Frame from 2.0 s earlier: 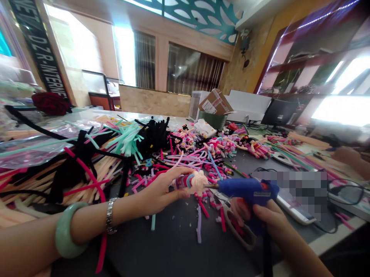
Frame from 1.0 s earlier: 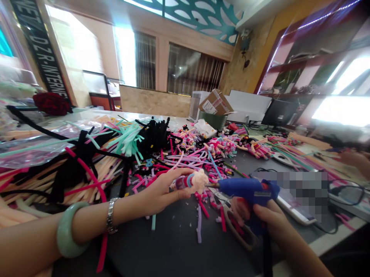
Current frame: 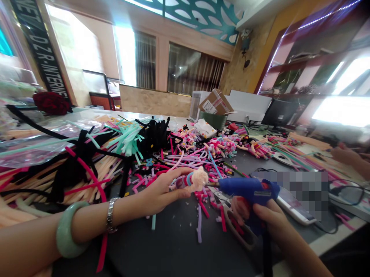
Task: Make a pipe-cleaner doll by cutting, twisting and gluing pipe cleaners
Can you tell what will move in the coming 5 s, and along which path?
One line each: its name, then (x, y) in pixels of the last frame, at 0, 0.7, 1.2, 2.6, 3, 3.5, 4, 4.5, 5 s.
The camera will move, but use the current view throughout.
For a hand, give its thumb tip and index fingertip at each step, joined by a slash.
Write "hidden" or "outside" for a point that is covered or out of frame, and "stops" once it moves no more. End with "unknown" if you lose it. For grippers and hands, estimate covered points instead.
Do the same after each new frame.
right hand: (253, 207)/(248, 217) (254, 207)/(245, 217) (257, 208)/(241, 212) (256, 210)/(240, 216) (257, 210)/(239, 214) (256, 211)/(244, 218) (257, 211)/(241, 216) (253, 211)/(243, 216) (258, 211)/(244, 218)

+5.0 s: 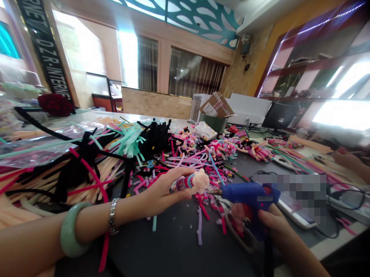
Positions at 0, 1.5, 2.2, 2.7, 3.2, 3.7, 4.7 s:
pipe-cleaner doll in pink and lilac dress: (189, 182) (193, 205) (192, 204) (192, 203) (191, 201) (191, 202) (185, 177)
blue hot glue gun: (251, 199) (252, 195) (251, 195) (249, 195) (249, 197) (257, 192) (256, 182)
left hand: (190, 194)/(195, 173) (196, 202)/(205, 199) (195, 198)/(202, 199) (194, 196)/(201, 200) (194, 191)/(203, 199) (195, 201)/(200, 199) (188, 180)/(189, 175)
right hand: (258, 213)/(244, 220) (257, 210)/(240, 211) (255, 209)/(238, 210) (253, 209)/(237, 211) (253, 209)/(235, 210) (259, 203)/(238, 206) (243, 188)/(240, 184)

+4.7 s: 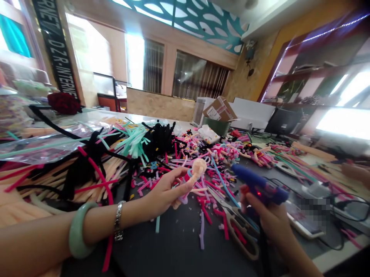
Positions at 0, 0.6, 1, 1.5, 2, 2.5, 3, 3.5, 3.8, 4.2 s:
pipe-cleaner doll in pink and lilac dress: (190, 180) (186, 173) (187, 175) (190, 178) (192, 180) (194, 183) stops
blue hot glue gun: (260, 189) (231, 203) (229, 203) (248, 197) (258, 194) (259, 203) stops
left hand: (193, 183)/(193, 178) (190, 177)/(190, 174) (191, 181)/(190, 175) (195, 189)/(194, 176) (197, 191)/(196, 177) (197, 195)/(198, 182) (196, 197)/(198, 182) stops
right hand: (247, 194)/(244, 190) (234, 212)/(229, 198) (234, 210)/(228, 196) (239, 201)/(242, 191) (244, 199)/(243, 200) (249, 213)/(236, 208) (254, 214)/(235, 211) (258, 213)/(239, 220) stops

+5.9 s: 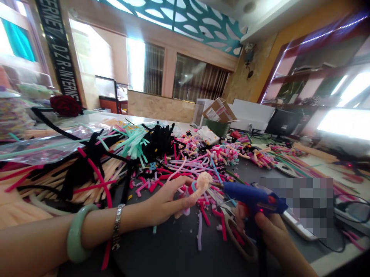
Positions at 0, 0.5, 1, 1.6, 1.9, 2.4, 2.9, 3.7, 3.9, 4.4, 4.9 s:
pipe-cleaner doll in pink and lilac dress: (193, 190) (194, 191) (194, 191) (193, 191) (192, 191) (191, 193) (192, 201) (193, 197) (193, 202) (197, 213) (198, 214)
left hand: (196, 199)/(195, 189) (197, 202)/(198, 192) (196, 203)/(198, 190) (197, 200)/(197, 190) (196, 199)/(197, 189) (196, 194)/(197, 191) (197, 201)/(202, 193) (198, 197)/(200, 197) (198, 199)/(203, 199) (199, 201)/(210, 209) (198, 204)/(210, 210)
right hand: (256, 214)/(241, 217) (257, 212)/(244, 217) (257, 212)/(243, 215) (257, 214)/(240, 217) (256, 214)/(240, 217) (254, 213)/(241, 218) (263, 213)/(246, 215) (260, 210)/(240, 209) (259, 211)/(240, 209) (257, 210)/(240, 210) (258, 208)/(238, 205)

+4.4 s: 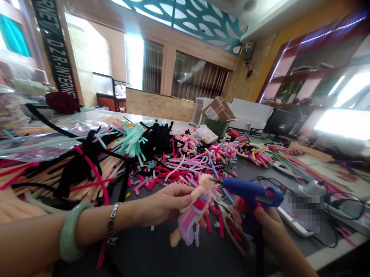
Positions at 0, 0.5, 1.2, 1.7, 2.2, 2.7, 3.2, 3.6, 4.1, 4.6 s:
left hand: (197, 198)/(207, 207) (196, 201)/(207, 208) (196, 199)/(203, 205) (196, 199)/(205, 205) (195, 198)/(207, 204) (195, 195)/(208, 202) (195, 193)/(205, 199) (195, 193)/(205, 201) (194, 195)/(201, 204) (195, 196)/(203, 205)
right hand: (254, 207)/(237, 207) (254, 206)/(235, 203) (250, 206)/(234, 205) (250, 208)/(234, 207) (248, 207)/(231, 205) (248, 210)/(230, 207) (249, 210)/(232, 209) (253, 209)/(236, 208) (247, 207)/(232, 205) (247, 206)/(230, 203)

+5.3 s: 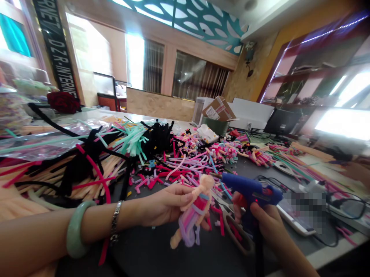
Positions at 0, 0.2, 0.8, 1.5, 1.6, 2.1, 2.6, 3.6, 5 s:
left hand: (195, 195)/(208, 207) (196, 196)/(207, 207) (196, 196)/(200, 206) (197, 195)/(207, 206) (197, 194)/(206, 205) (196, 195)/(208, 204) (196, 193)/(206, 203) (195, 192)/(200, 202) (194, 189)/(202, 199)
right hand: (249, 202)/(232, 199) (247, 201)/(232, 199) (246, 203)/(232, 200) (247, 204)/(231, 202) (247, 204)/(232, 202) (248, 206)/(232, 203) (247, 206)/(233, 205) (244, 206)/(229, 204) (250, 208)/(234, 207)

